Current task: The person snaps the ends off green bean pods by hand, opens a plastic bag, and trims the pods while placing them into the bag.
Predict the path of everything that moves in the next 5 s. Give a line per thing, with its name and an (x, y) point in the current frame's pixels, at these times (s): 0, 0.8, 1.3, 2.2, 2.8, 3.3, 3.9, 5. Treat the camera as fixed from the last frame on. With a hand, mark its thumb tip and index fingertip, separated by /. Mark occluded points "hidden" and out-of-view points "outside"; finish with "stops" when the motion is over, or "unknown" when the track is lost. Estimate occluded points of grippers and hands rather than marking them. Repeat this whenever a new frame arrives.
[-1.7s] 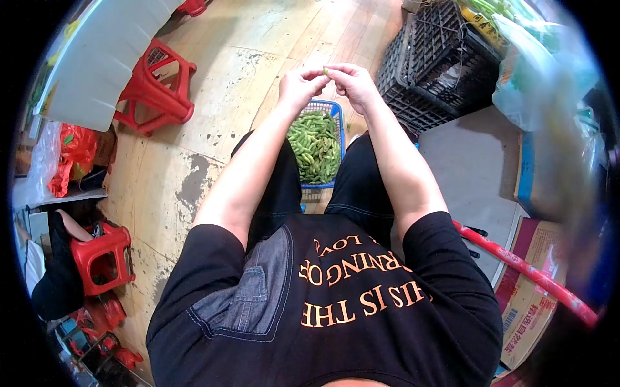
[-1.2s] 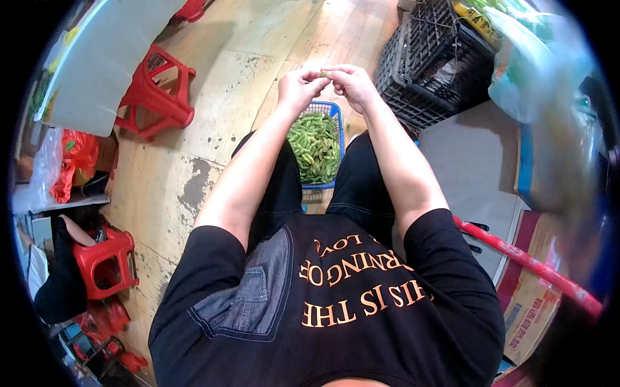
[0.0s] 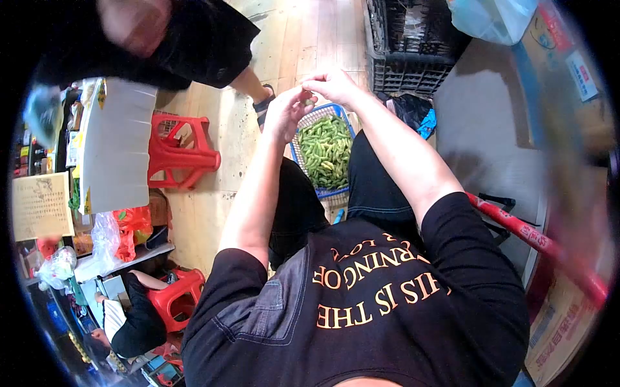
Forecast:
green bean pod: (309, 99) (297, 104) (285, 107) (286, 105) (280, 105) (274, 103) (297, 95) (280, 94)
handful of shelled green beans: hidden hidden hidden hidden hidden (293, 105) (313, 98) hidden
left hand: (299, 88)/(308, 88) (290, 95)/(296, 93) (279, 100)/(286, 101) (283, 102)/(279, 100) (277, 104)/(275, 101) (270, 101)/(271, 100) (278, 108)/(277, 99) (275, 96)/(277, 90)
right hand: (305, 85)/(302, 82) (293, 94)/(292, 93) (288, 98)/(286, 97) (292, 109)/(285, 104) (282, 106)/(280, 99) (284, 96)/(278, 92) (297, 90)/(297, 87) (283, 91)/(282, 89)

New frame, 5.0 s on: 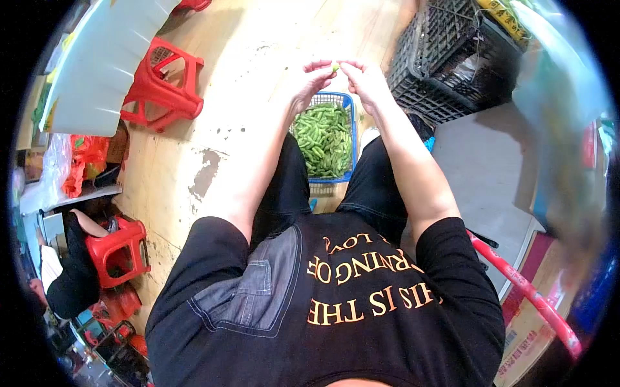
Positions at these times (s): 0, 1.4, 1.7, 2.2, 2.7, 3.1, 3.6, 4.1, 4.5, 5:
green bean pod: (335, 68) (338, 67) (324, 59) hidden hidden hidden hidden hidden hidden hidden
left hand: (331, 67)/(331, 62) (339, 72)/(338, 66) (325, 63)/(328, 58) (331, 76)/(331, 65) (339, 81)/(334, 72) (348, 84)/(340, 76) (358, 88)/(349, 82) (335, 81)/(330, 80) (323, 73)/(318, 75) (331, 79)/(328, 81)
right hand: (342, 66)/(337, 63) (346, 63)/(348, 68) (363, 65)/(366, 68) (343, 70)/(341, 73) (338, 71)/(339, 74) (345, 74)/(346, 79) (354, 78)/(354, 84) (339, 78)/(338, 78) (325, 82)/(324, 71) (334, 80)/(331, 76)

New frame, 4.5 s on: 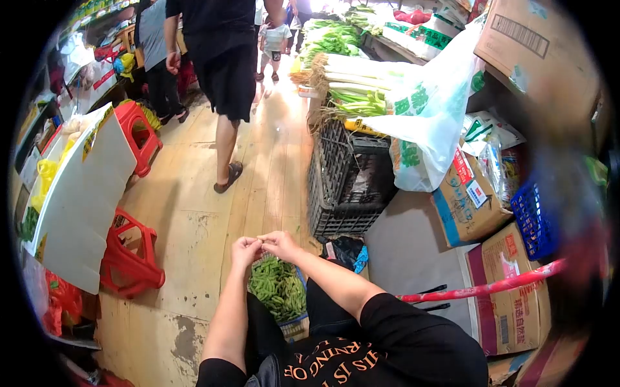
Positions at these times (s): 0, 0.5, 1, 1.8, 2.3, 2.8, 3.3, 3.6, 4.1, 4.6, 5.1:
handful of shelled green beans: hidden hidden (316, 222) hidden hidden hidden hidden hidden hidden (145, 54) (161, 28)
left hand: (260, 240)/(258, 242) (267, 243)/(266, 245) (285, 266)/(279, 263) (238, 264)/(238, 260) (241, 304)/(243, 297) (217, 284)/(220, 277) (227, 238)/(230, 236) (236, 235)/(237, 232) (155, 264)/(159, 263) (86, 221)/(91, 231) (136, 32)/(144, 27)
right hand: (264, 245)/(260, 237) (269, 241)/(266, 238) (312, 212)/(311, 212) (301, 220)/(302, 224) (305, 233)/(302, 239) (294, 238)/(292, 242) (270, 209)/(268, 209) (270, 204)/(268, 206) (238, 171)/(230, 175) (150, 45)/(143, 52) (131, 15)/(128, 21)

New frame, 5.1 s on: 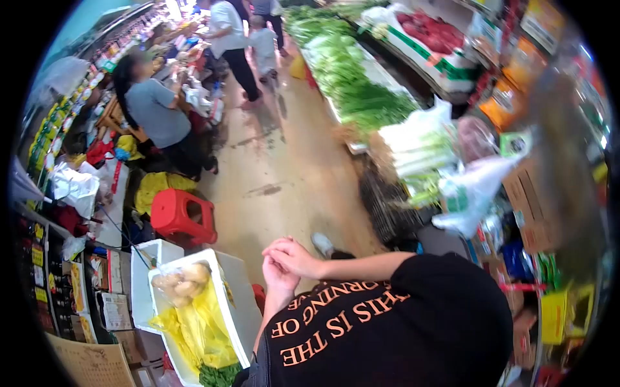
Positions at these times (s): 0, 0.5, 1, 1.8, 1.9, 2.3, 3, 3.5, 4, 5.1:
handful of shelled green beans: (280, 221) (231, 164) (207, 141) (209, 112) (207, 120) hidden hidden hidden hidden hidden
thin translucent plastic bag: hidden hidden hidden hidden hidden hidden (196, 83) (200, 90) (214, 86) (229, 72)
left hand: (271, 246)/(281, 243) (231, 165)/(236, 164) (206, 136)/(206, 135) (207, 110)/(208, 110) (205, 117)/(206, 117) (190, 112)/(192, 113) (189, 98)/(191, 100) (200, 90)/(202, 93) (196, 82)/(198, 84) (231, 80)/(228, 85)
right hand: (271, 253)/(265, 253) (223, 142)/(218, 146) (224, 90)/(222, 93) (245, 56)/(244, 58) (239, 60)/(238, 62) (218, 66)/(218, 68) (203, 80)/(204, 82) (204, 90)/(205, 91) (220, 83)/(221, 85) (235, 67)/(235, 68)

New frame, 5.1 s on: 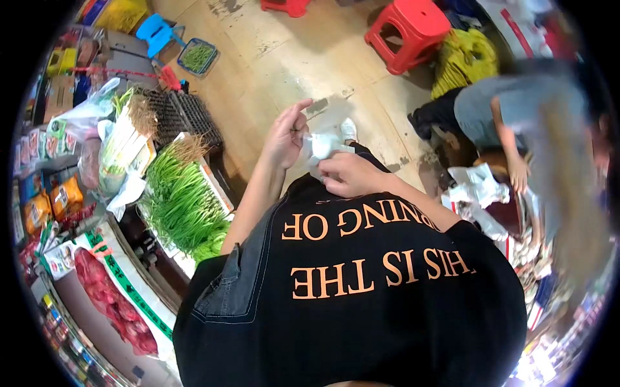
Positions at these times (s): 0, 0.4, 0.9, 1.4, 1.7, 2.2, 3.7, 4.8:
thin translucent plastic bag: (324, 140) (306, 51) (219, 34) (149, 28) (142, 10) (109, 14) (125, 7) (133, 16)
crumpled white plastic scrap: hidden hidden hidden hidden hidden hidden (131, 5) (111, 22)
left hand: (294, 106)/(309, 102) (292, 49)/(303, 51) (225, 38)/(239, 36) (164, 30)/(171, 25) (150, 20)/(152, 18) (112, 14)/(111, 15) (132, 1)/(130, 3) (134, 14)/(134, 16)
right hand: (330, 179)/(328, 174) (322, 62)/(320, 60) (224, 28)/(222, 27) (142, 23)/(140, 24) (140, 3)/(140, 2) (120, 0)/(117, 3) (119, 3)/(118, 4) (105, 22)/(105, 24)

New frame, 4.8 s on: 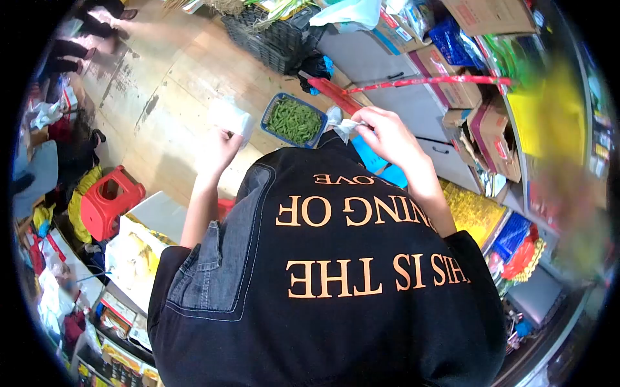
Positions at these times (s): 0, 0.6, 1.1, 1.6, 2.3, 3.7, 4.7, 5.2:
thin translucent plastic bag: (231, 121) (283, 93) (278, 148) (292, 144) (275, 136) (350, 144) (315, 115) (286, 114)
crumpled white plastic scrap: (348, 128) (360, 60) (331, 103) (316, 111) (304, 96) hidden hidden hidden
left hand: (241, 130)/(242, 126) (288, 98)/(288, 91) (262, 143)/(261, 141) (266, 133)/(266, 132) (260, 134)/(257, 132) (340, 138)/(340, 137) (317, 116)/(315, 113) (289, 112)/(290, 109)
right hand: (361, 126)/(358, 119) (369, 49)/(359, 48) (332, 97)/(326, 98) (311, 96)/(311, 98) (300, 84)/(297, 84) (353, 135)/(350, 134) (316, 117)/(314, 117) (290, 109)/(288, 109)

